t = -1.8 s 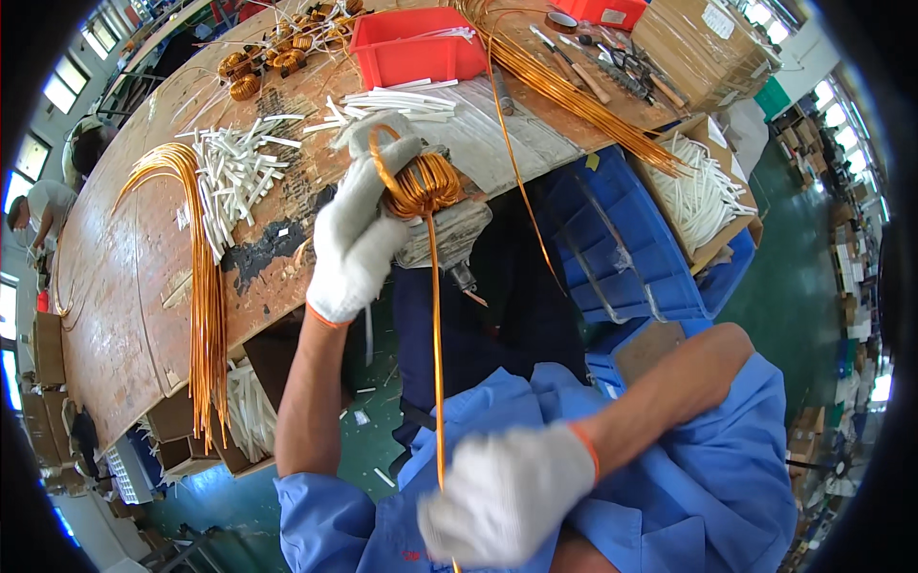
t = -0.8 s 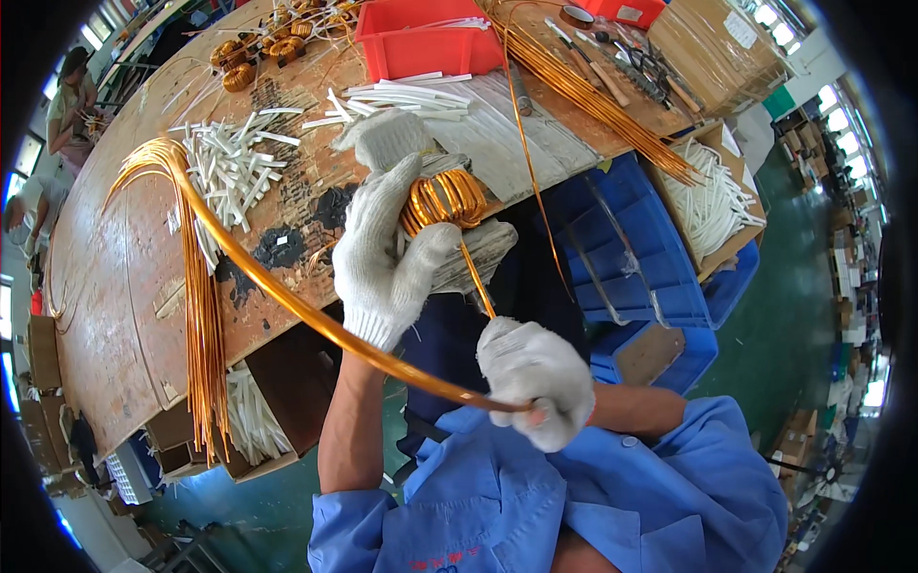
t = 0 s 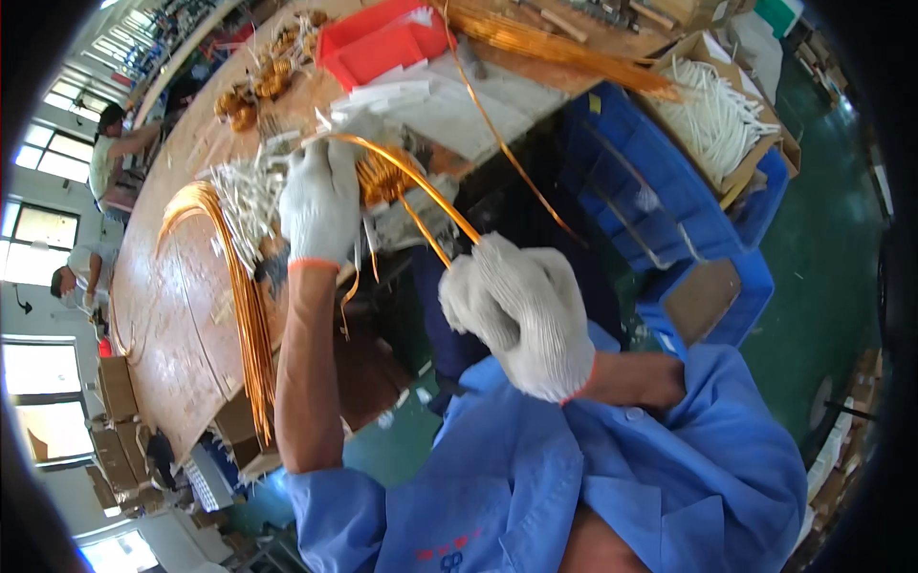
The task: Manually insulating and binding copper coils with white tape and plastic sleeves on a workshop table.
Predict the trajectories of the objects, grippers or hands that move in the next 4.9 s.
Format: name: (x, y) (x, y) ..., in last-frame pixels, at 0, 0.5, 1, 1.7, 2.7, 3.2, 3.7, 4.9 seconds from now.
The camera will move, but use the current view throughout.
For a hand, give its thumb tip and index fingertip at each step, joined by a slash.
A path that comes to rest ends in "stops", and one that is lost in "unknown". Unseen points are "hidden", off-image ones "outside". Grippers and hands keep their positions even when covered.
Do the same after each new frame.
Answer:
thick copper winding wire: (430, 193) (446, 129) (221, 83) (384, 294) (506, 191) (437, 199) (445, 179) (489, 126)
left hand: (338, 146)/(335, 152) (470, 256)/(433, 268) (241, 80)/(278, 45) (283, 133)/(355, 145) (408, 194)/(359, 154) (393, 196)/(361, 150) (357, 149)/(377, 144) (414, 212)/(314, 128)
right hand: (494, 238)/(506, 326) outside (316, 97)/(332, 94) (380, 388)/(397, 367) (539, 219)/(535, 281) (482, 223)/(468, 290) (485, 199)/(461, 267) (430, 36)/(422, 43)

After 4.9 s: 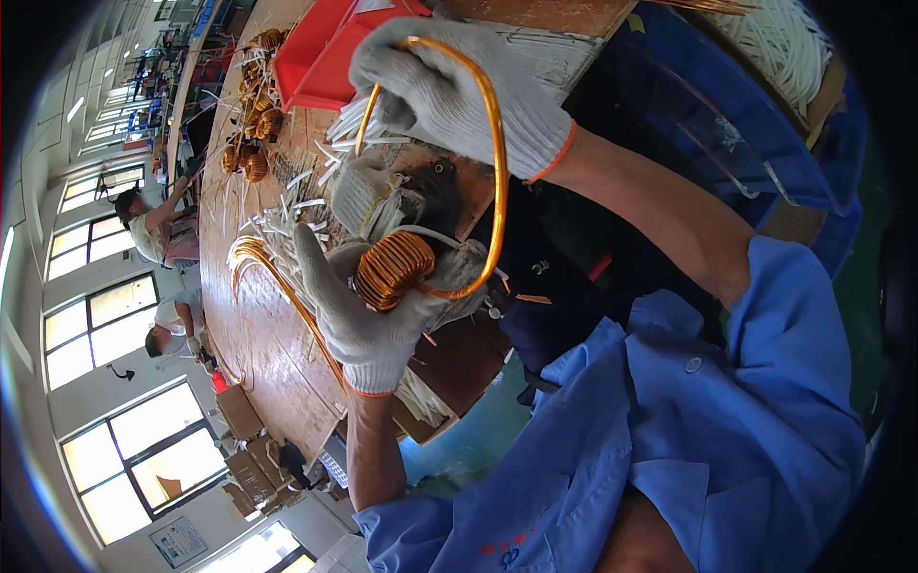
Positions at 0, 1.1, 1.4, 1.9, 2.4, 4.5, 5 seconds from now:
thick copper winding wire: (499, 158) (427, 306) (579, 310) (504, 360) (671, 278) (684, 272) (686, 272)
long white insulating sleeve: hidden hidden hidden hidden hidden (799, 211) (806, 184)
left hand: (444, 282)/(299, 233) (350, 147)/(375, 171) (427, 266)/(379, 215) (408, 255)/(380, 228) (611, 301)/(629, 263) (690, 279)/(687, 269) (693, 278)/(687, 268)
right hand: (355, 73)/(358, 74) (447, 323)/(444, 313) (675, 279)/(615, 303) (562, 345)/(587, 395) (769, 164)/(771, 266) (740, 251)/(740, 225) (733, 268)/(740, 251)

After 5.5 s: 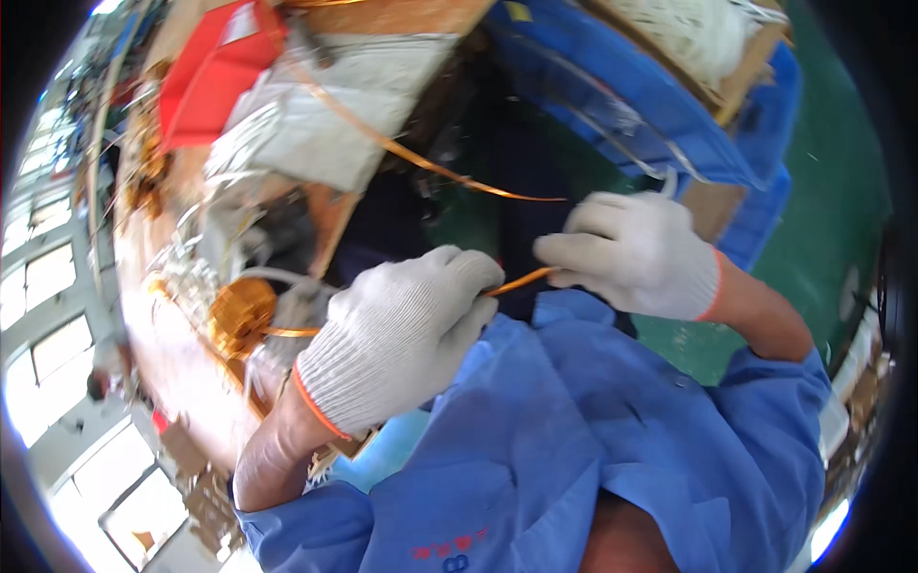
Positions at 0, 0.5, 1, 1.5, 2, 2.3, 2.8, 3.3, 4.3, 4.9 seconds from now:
large copper toroidal coil: (241, 317) (251, 315) (248, 302) (236, 310) (242, 297) (258, 303) (261, 304) (263, 303) (281, 301) (280, 280)
thick copper winding wire: (514, 285) (382, 346) (544, 210) (565, 304) (424, 294) (483, 162) (320, 105) (218, 88) stops
long white insulating sleeve: (666, 189) (519, 323) (345, 312) (403, 350) (364, 372) (385, 322) (307, 223) (302, 157) (302, 171) (294, 167)
left hand: (472, 307)/(477, 278) (210, 338)/(249, 280) (172, 303)/(242, 258) (166, 311)/(225, 267) (164, 300)/(238, 252) (300, 327)/(238, 267) (284, 301)/(226, 250) (280, 300)/(238, 263) (290, 296)/(250, 274) (294, 279)/(253, 264)
right hand: (563, 277)/(559, 253) (535, 333)/(531, 297) (353, 314)/(338, 292) (496, 391)/(489, 331) (450, 305)/(467, 380) (498, 184)/(502, 277) (395, 122)/(341, 164) (350, 281)/(362, 268) (264, 31)/(269, 27) (267, 24)/(271, 19)

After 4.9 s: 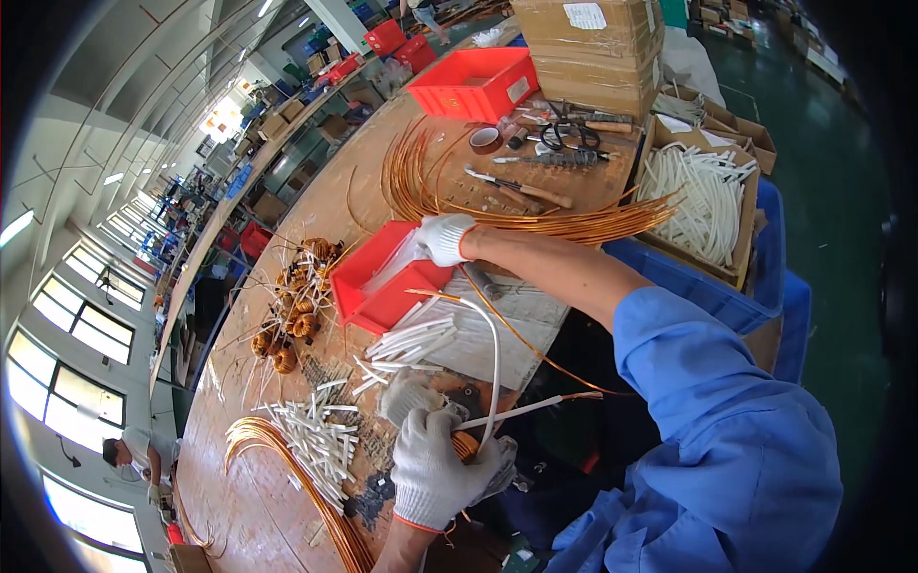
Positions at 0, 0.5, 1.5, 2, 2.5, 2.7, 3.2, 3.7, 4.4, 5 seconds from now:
thick copper winding wire: (433, 294) (433, 294) hidden hidden hidden hidden hidden hidden (381, 339) (393, 371)
long white insulating sleeve: (496, 365) (489, 363) (428, 371) (425, 380) (430, 371) (429, 373) (432, 379) (417, 363) (395, 340) (410, 375)
white cable tie: hidden hidden hidden (468, 433) (471, 410) (464, 415) (463, 424) (495, 421) (506, 408) (477, 427)
left hand: (483, 442)/(452, 428) (481, 442)/(452, 428) (474, 435)/(477, 417) (473, 433)/(465, 425) (476, 423)/(462, 423) (473, 425)/(464, 413) (497, 423)/(471, 426) (467, 415)/(468, 419) (440, 356)/(444, 353) (478, 445)/(456, 432)
right hand: (431, 252)/(430, 247) (518, 379)/(512, 365) (482, 425)/(484, 415) (506, 469)/(500, 455) (493, 400)/(486, 389) (485, 405)/(478, 395) (501, 417)/(485, 419) (521, 461)/(505, 429) (509, 437)/(495, 473) (487, 402)/(492, 419)

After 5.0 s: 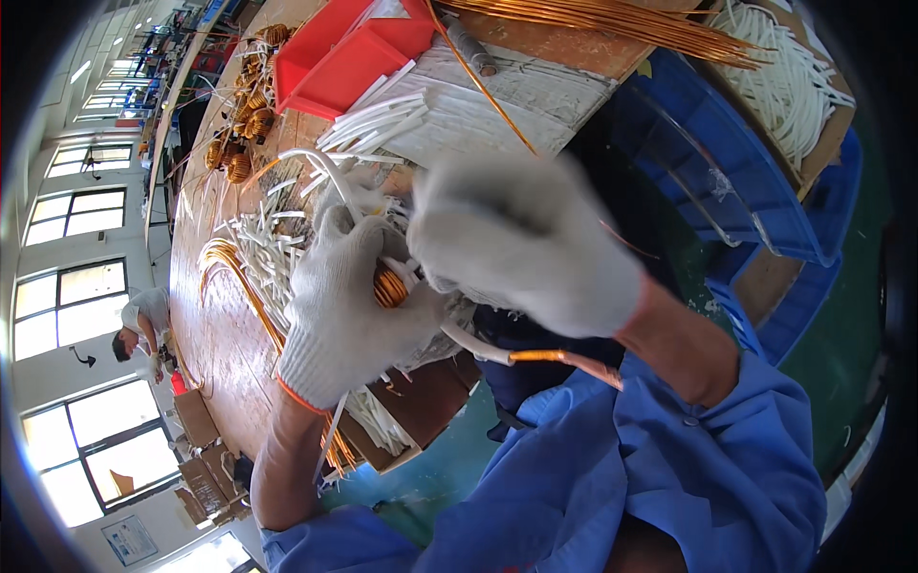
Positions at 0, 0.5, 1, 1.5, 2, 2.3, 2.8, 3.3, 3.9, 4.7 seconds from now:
large copper toroidal coil: (389, 285) (384, 292) (503, 319) (683, 356) (818, 380) (830, 353) hidden hidden hidden hidden
long white insulating sleeve: (333, 172) (337, 177) (381, 121) (481, 163) (654, 270) hidden hidden hidden hidden hidden
copper coil with black bracket: hidden hidden hidden hidden hidden hidden (251, 130) (282, 135) (291, 275) (367, 284)
small copper toroidal coil: hidden hidden hidden hidden hidden hidden hidden (266, 126) (276, 227) (294, 201)
left hand: (427, 284)/(397, 260) (431, 291)/(396, 253) (436, 281)/(384, 162) (210, 268)/(209, 235) unknown
right hand: (420, 233)/(432, 261) (386, 270)/(397, 285) (498, 267)/(519, 303) (451, 425)/(452, 359) (682, 362)/(707, 333) (811, 355)/(806, 354) (713, 348)/(710, 350) (717, 313)/(712, 315) (408, 355)/(350, 286) (552, 260)/(537, 246)

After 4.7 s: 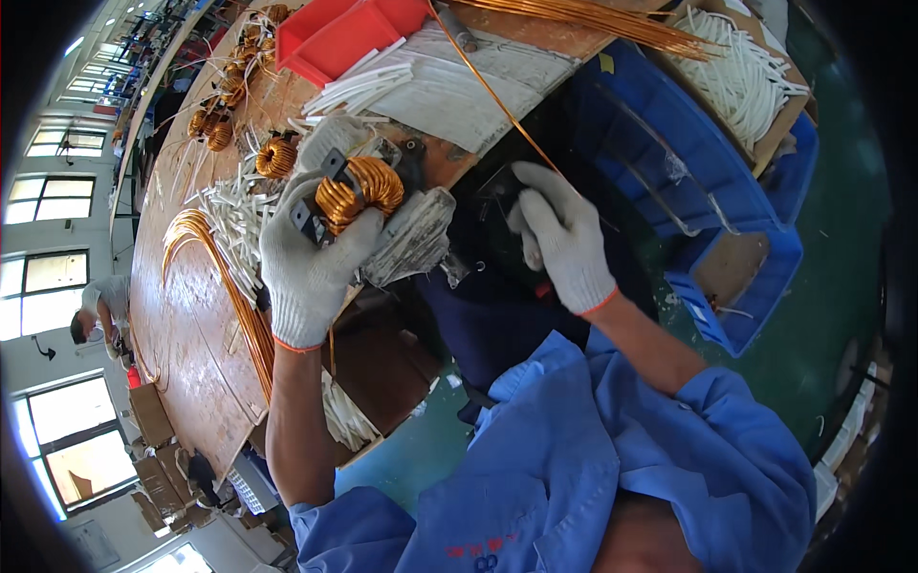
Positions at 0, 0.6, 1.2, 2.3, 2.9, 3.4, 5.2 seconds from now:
metal vise handle: (473, 265) (486, 254) hidden (428, 284) stops
curved length of copper wire: hidden hidden (229, 289) (313, 360) (533, 248) (470, 300) (442, 364)
left hand: (372, 220)/(351, 192) (372, 226)/(348, 195) (213, 269)/(220, 267) (426, 368)/(405, 367) (249, 236)/(248, 228) (237, 212)/(242, 204) (417, 376)/(410, 367)
right hand: (524, 200)/(509, 191) (498, 265)/(498, 225) (457, 257)/(403, 282) (455, 411)/(416, 340) (561, 271)/(563, 263) (512, 297)/(467, 271) (478, 369)/(468, 356)

